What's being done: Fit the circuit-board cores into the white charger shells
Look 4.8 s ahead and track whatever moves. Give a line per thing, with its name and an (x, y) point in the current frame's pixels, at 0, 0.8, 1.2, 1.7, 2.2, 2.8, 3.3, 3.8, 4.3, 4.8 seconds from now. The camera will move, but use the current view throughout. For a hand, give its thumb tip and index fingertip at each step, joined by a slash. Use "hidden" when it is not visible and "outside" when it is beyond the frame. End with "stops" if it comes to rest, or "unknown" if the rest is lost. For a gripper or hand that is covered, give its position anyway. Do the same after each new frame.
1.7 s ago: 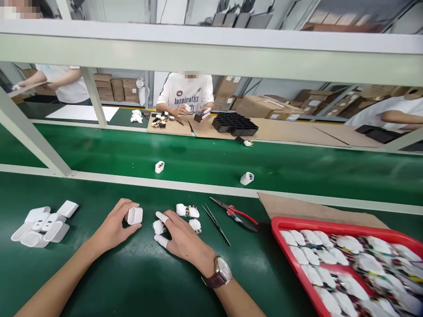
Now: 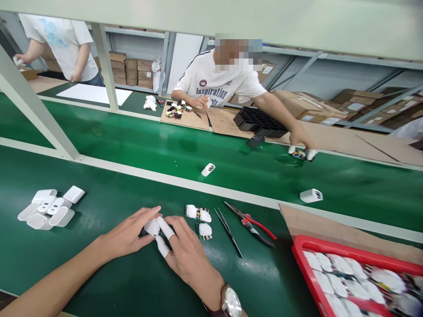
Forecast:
white charger shell: (152, 227) (164, 228) (181, 211) (214, 168) stops
white charger shell: (74, 195) (74, 195) (74, 195) (91, 193) (112, 190) (150, 218) (143, 224) (162, 224) (151, 224) (151, 223)
white-capped circuit-board core: (192, 211) (192, 211) (192, 211) (181, 214) (170, 218) (171, 220) (164, 223) (171, 222) (159, 225) (159, 226)
left hand: (150, 234)/(161, 207) (150, 228)/(155, 230) (149, 187)/(145, 189) (129, 157)/(125, 149) (114, 197)/(117, 184) (147, 227)/(151, 200) (147, 226)/(149, 213) (152, 225)/(156, 210) (149, 223)/(158, 211) (151, 225)/(159, 214)
right hand: (165, 237)/(157, 232) (167, 229)/(162, 216) (161, 240)/(160, 241) (185, 213)/(186, 203) (173, 224)/(168, 214) (175, 226)/(173, 223) (171, 234)/(166, 220) (174, 234)/(171, 219) (168, 234)/(160, 216) (167, 234)/(160, 216)

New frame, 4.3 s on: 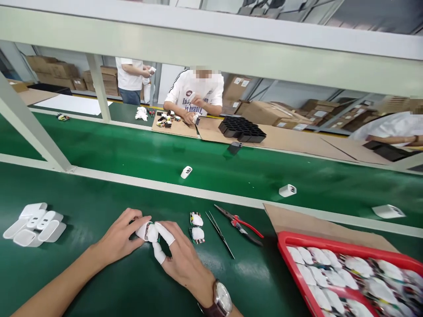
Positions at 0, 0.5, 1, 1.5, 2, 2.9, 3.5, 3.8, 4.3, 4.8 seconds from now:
white charger shell: (143, 231) (143, 230) (147, 234) (150, 229) (164, 232) (158, 173) stops
white charger shell: hidden hidden hidden hidden hidden hidden hidden (87, 203) (145, 239) (145, 240)
white-capped circuit-board core: (196, 219) (196, 219) (196, 219) (196, 219) (196, 219) (196, 219) (186, 219) (189, 221) (166, 222) (170, 225)
white-capped circuit-board core: (110, 171) (110, 171) (110, 171) (110, 171) (110, 171) (110, 171) (110, 171) (110, 171) (110, 171) (161, 188)
left hand: (142, 232)/(152, 218) (144, 233)/(152, 222) (147, 240)/(155, 227) (144, 241)/(152, 240) (145, 237)/(150, 236) (109, 170)/(106, 160) (72, 233)/(77, 204) (91, 230)/(97, 204) (143, 226)/(142, 220) (158, 192)/(163, 186)
right hand: (161, 241)/(153, 223) (161, 241)/(153, 223) (153, 245)/(150, 233) (154, 242)/(146, 232) (170, 234)/(161, 215) (171, 232)/(162, 223) (184, 217)/(183, 213) (189, 220)/(188, 217) (169, 226)/(165, 215) (174, 232)/(170, 228)

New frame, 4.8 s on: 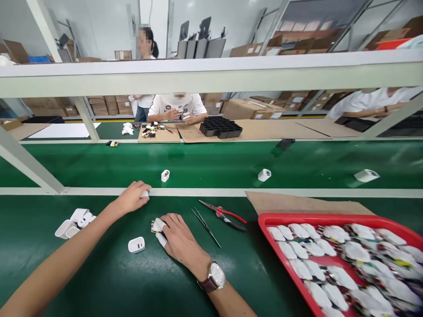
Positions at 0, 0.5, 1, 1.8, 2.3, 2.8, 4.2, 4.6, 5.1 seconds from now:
white charger shell: (136, 245) (136, 245) (134, 239) (137, 240) (136, 234) (138, 225) (142, 177) stops
white charger shell: (93, 224) (93, 224) (93, 224) (93, 224) (93, 224) (93, 224) (100, 224) (136, 231) (137, 234)
white-capped circuit-board core: (157, 226) (155, 222) (141, 237) (141, 241) (142, 240) hidden hidden hidden hidden
white-capped circuit-board core: (145, 194) (148, 211) (148, 211) (148, 211) (148, 211) (148, 211) (152, 227) (152, 226) (145, 233)
left hand: (146, 199)/(151, 192) (137, 261)/(146, 237) (142, 248)/(139, 231) (144, 254)/(147, 237) (137, 248)/(142, 250) (134, 223)/(132, 226) (101, 224)/(110, 215) (136, 239)/(140, 224) (141, 243)/(145, 222)
right hand: (163, 232)/(159, 230) (163, 228)/(156, 217) (150, 243)/(142, 231) (148, 248)/(140, 241) (147, 244)/(141, 233) (158, 226)/(150, 215) (158, 233)/(157, 234) (158, 229)/(154, 220) (153, 239)/(147, 225)

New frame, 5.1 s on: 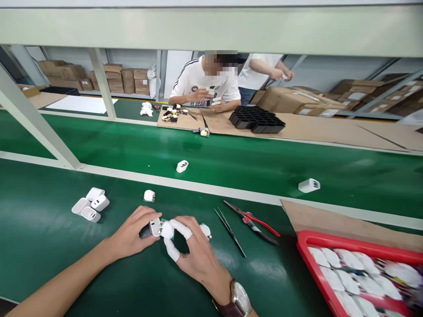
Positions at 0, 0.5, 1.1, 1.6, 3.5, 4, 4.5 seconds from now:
white charger shell: (155, 227) (154, 227) (158, 230) (159, 232) (169, 165) stops
white charger shell: (100, 203) (100, 203) (100, 203) (100, 203) (147, 215) (148, 221) (148, 223)
white-capped circuit-board core: (149, 195) (149, 195) (149, 195) (149, 195) (164, 215) (164, 219) (166, 221)
left hand: (157, 235)/(163, 215) (153, 235)/(161, 210) (154, 241)/(162, 217) (150, 238)/(163, 238) (150, 222)/(152, 209) (147, 231)/(150, 204) (147, 232)/(151, 207)
right hand: (173, 235)/(169, 221) (172, 239)/(164, 229) (161, 245)/(158, 233) (167, 240)/(159, 228) (165, 226)/(164, 219) (171, 226)/(162, 213) (170, 228)/(165, 215)

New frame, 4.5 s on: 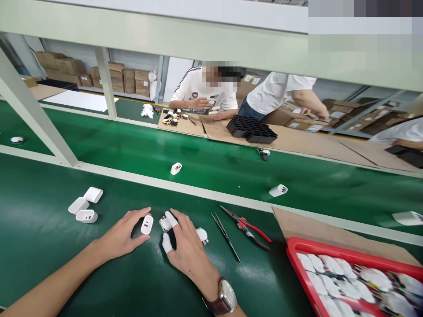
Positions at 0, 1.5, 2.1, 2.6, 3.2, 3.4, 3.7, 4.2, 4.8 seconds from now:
white charger shell: (147, 225) (158, 232) (156, 236) (161, 232) (164, 230) (168, 232) (173, 237) (168, 182) (169, 171)
white-capped circuit-board core: (165, 224) (158, 231) (159, 234) (159, 236) hidden hidden hidden hidden hidden
left hand: (146, 234)/(151, 209) (150, 236)/(156, 213) (148, 239)/(155, 237) (149, 239)/(154, 242) (151, 239)/(158, 240) (152, 240)/(159, 242) (152, 231)/(154, 231) (149, 180)/(149, 181) (108, 190)/(104, 182)
right hand: (169, 231)/(165, 217) (162, 241)/(158, 227) (161, 241)/(154, 233) (161, 240)/(154, 231) (163, 241)/(154, 232) (165, 241)/(155, 228) (176, 232)/(166, 214) (169, 243)/(157, 235) (163, 244)/(159, 237)

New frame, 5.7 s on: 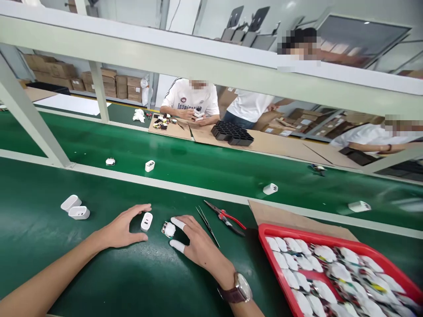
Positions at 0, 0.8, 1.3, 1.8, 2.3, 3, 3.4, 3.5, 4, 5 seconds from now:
white charger shell: (146, 222) (142, 217) (142, 219) (142, 219) (143, 219) (142, 225) (146, 227) (148, 226) (149, 227) (125, 159)
white-capped circuit-board core: (169, 230) (169, 225) (168, 227) (169, 228) (154, 223) (148, 226) (148, 227) (149, 227) (150, 228) hidden
white-capped circuit-board core: (110, 161) (110, 161) (126, 178) (135, 188) (128, 195) stops
left hand: (145, 235)/(150, 205) (142, 227)/(147, 204) (143, 182)/(147, 171) (139, 189)/(143, 183) (145, 227)/(149, 202) (143, 231)/(151, 206) (145, 236)/(150, 209) (145, 236)/(150, 214) (144, 234)/(151, 236) (95, 195)/(92, 188)
right hand: (176, 237)/(170, 224) (172, 229)/(163, 213) (172, 233)/(165, 220) (174, 233)/(166, 225) (161, 229)/(155, 214) (158, 235)/(147, 217) (151, 239)/(144, 225) (153, 237)/(145, 224) (160, 229)/(153, 215) (146, 214)/(145, 201)

